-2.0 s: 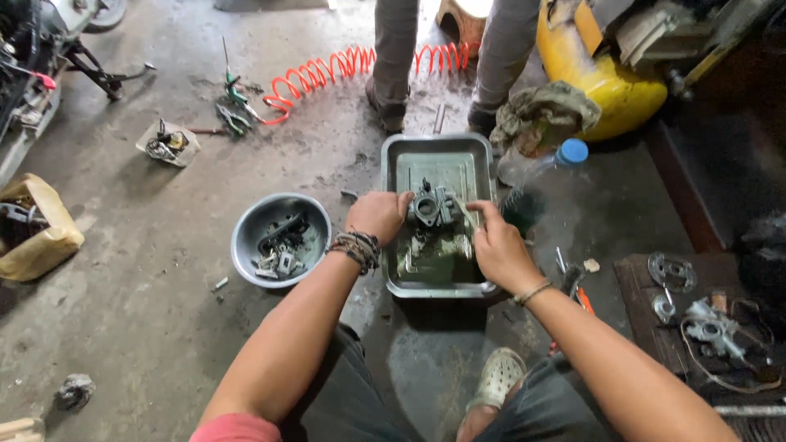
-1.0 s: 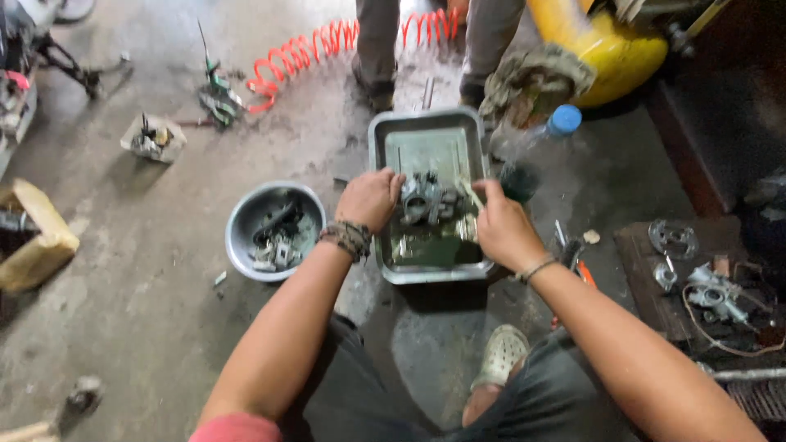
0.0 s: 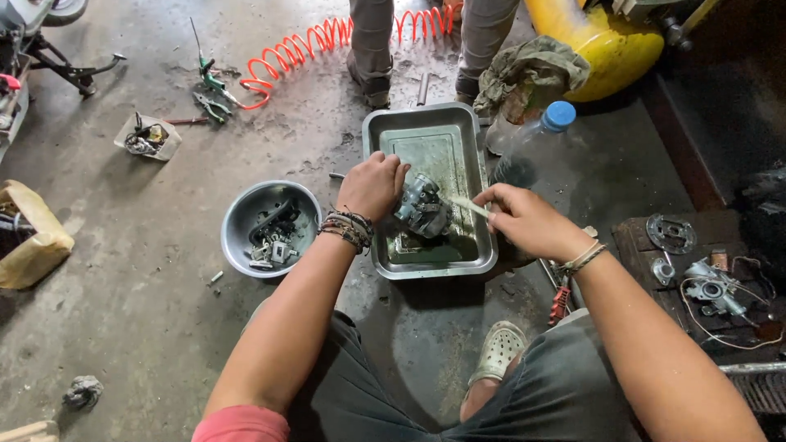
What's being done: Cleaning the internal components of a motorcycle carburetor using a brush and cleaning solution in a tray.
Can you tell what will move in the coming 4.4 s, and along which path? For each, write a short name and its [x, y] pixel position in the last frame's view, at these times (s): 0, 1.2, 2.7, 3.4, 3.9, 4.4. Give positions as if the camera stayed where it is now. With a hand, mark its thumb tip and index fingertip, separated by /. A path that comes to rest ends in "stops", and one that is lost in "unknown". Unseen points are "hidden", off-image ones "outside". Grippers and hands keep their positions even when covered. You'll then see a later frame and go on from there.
white toothbrush: [475, 209] [460, 232] [439, 227] [436, 213] [454, 199] [446, 209]
left hand: [408, 167]/[393, 174] [416, 162]/[408, 161] [401, 160]/[399, 156] [410, 164]/[407, 159] [419, 168]/[416, 160] [425, 170]/[414, 163]
right hand: [496, 216]/[480, 210] [482, 225]/[474, 228] [459, 225]/[452, 223] [460, 214]/[453, 209] [483, 204]/[478, 198] [473, 212]/[468, 208]

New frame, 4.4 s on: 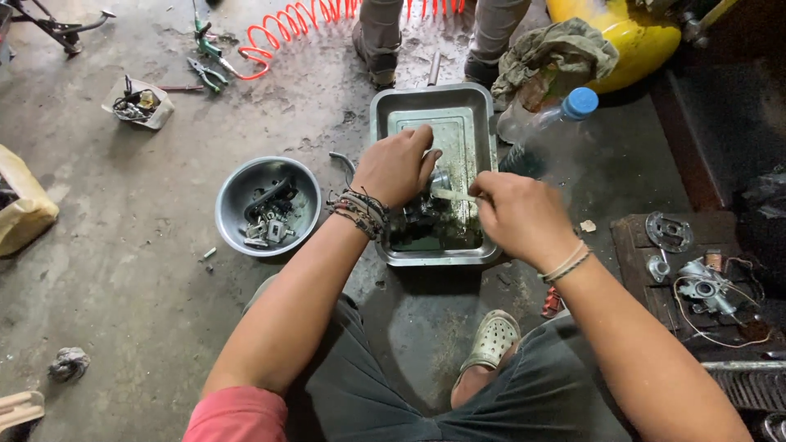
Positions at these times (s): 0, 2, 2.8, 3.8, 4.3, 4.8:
grey metal carburetor body: [429, 199] [400, 185] [409, 194] [427, 204] stops
paintbrush with brown-orange handle: hidden hidden [434, 223] [452, 193] [459, 196] [459, 192]
left hand: [437, 155]/[426, 146] [392, 168]/[384, 156] [399, 175]/[393, 174] [426, 191]/[416, 183] stops

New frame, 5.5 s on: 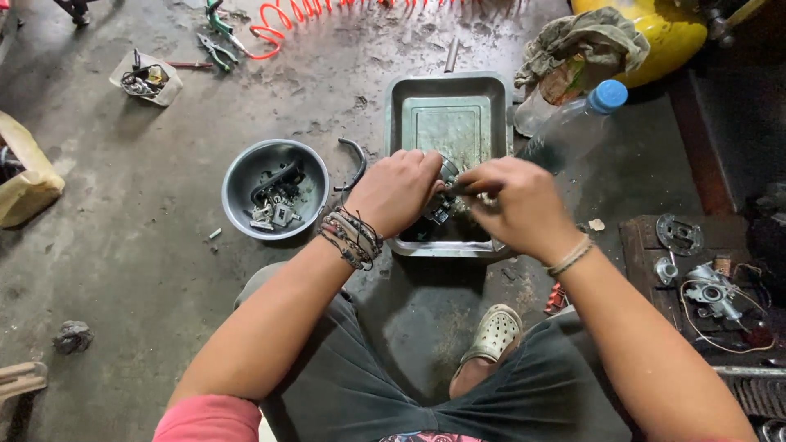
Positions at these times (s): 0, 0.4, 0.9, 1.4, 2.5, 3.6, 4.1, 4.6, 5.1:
paintbrush with brown-orange handle: [473, 188] [469, 190] [470, 178] [471, 175] [474, 188] [477, 185] [465, 182] [478, 172] [463, 184]

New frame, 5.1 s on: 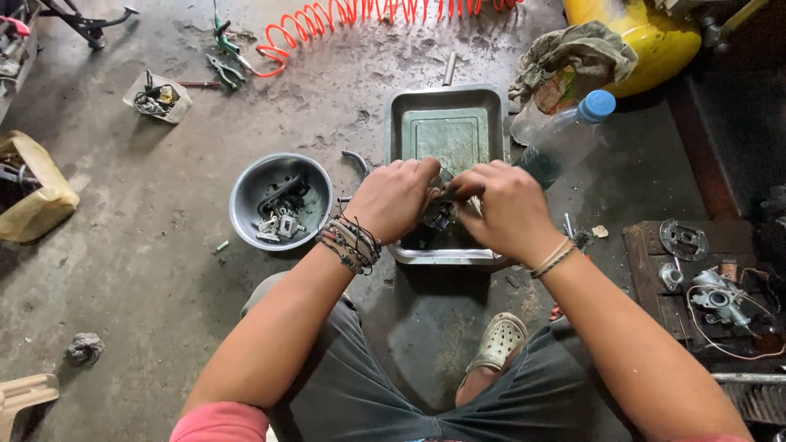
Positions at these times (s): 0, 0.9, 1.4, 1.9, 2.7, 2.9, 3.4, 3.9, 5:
grey metal carburetor body: [438, 200] [439, 199] [443, 205] [429, 196] [424, 193] [424, 196] [435, 191] stops
paintbrush with brown-orange handle: [461, 193] [463, 192] [475, 183] [467, 216] [500, 164] [496, 172] [493, 178] [500, 180] [480, 191]
left hand: [437, 193]/[429, 176] [433, 188]/[429, 171] [440, 194]/[439, 171] [422, 186]/[423, 167] [405, 177]/[410, 161] [401, 174]/[405, 158] [415, 163]/[423, 154] [419, 159]/[429, 156] [424, 161]/[432, 158]
right hand: [458, 206]/[459, 193] [461, 202]/[455, 187] [468, 203]/[475, 197] [465, 233]/[477, 229] [470, 183]/[472, 177] [472, 188]/[476, 179] [475, 193]/[472, 179] [476, 200]/[480, 191] [477, 209]/[481, 201]

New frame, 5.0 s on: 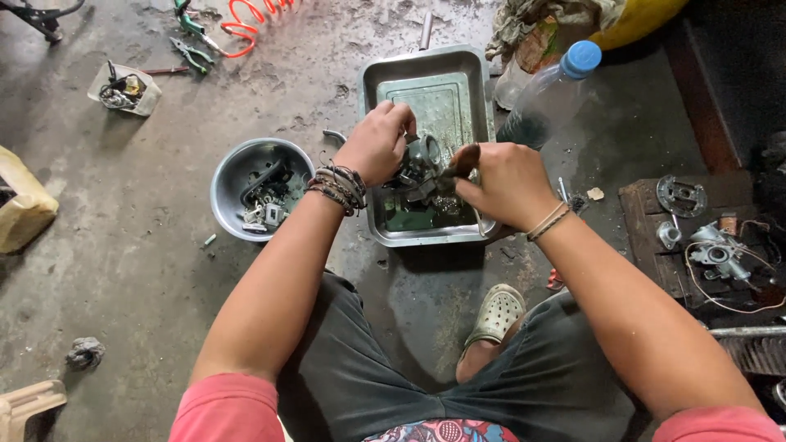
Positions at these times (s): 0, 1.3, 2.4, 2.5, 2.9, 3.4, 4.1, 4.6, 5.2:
paintbrush with brown-orange handle: [461, 163] [455, 181] [473, 156] [462, 166] [473, 162] [433, 214] [453, 182] [448, 179] [449, 175]
right hand: [459, 182]/[463, 173] [448, 185]/[439, 171] [453, 176]/[457, 167] [450, 181]/[448, 170] [460, 188]/[470, 181] [440, 225]/[444, 216] [440, 190]/[438, 175] stops

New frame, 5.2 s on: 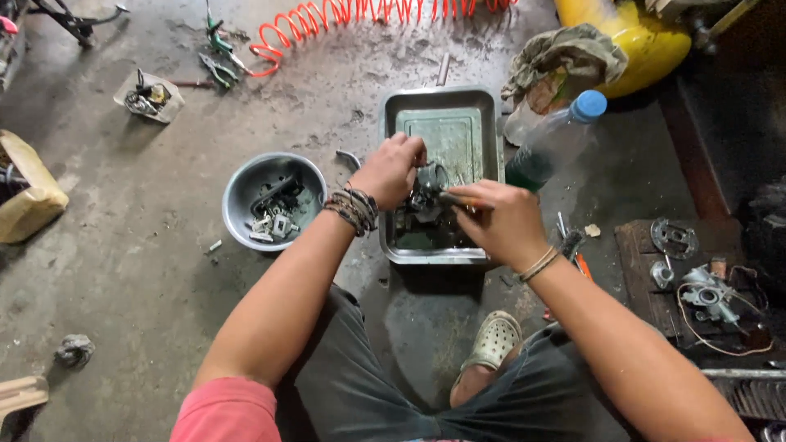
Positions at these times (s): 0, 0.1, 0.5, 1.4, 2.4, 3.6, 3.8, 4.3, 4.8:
paintbrush with brown-orange handle: [462, 200] [479, 193] [467, 201] [433, 240] [471, 197] [452, 213] [473, 194] [452, 227] [457, 219]
right hand: [454, 211]/[448, 196] [465, 206]/[464, 192] [459, 213]/[454, 200] [439, 252]/[439, 244] [454, 210]/[450, 198] [451, 219]/[444, 207] [458, 213]/[462, 204] [451, 227]/[445, 223] [448, 223]/[442, 215]

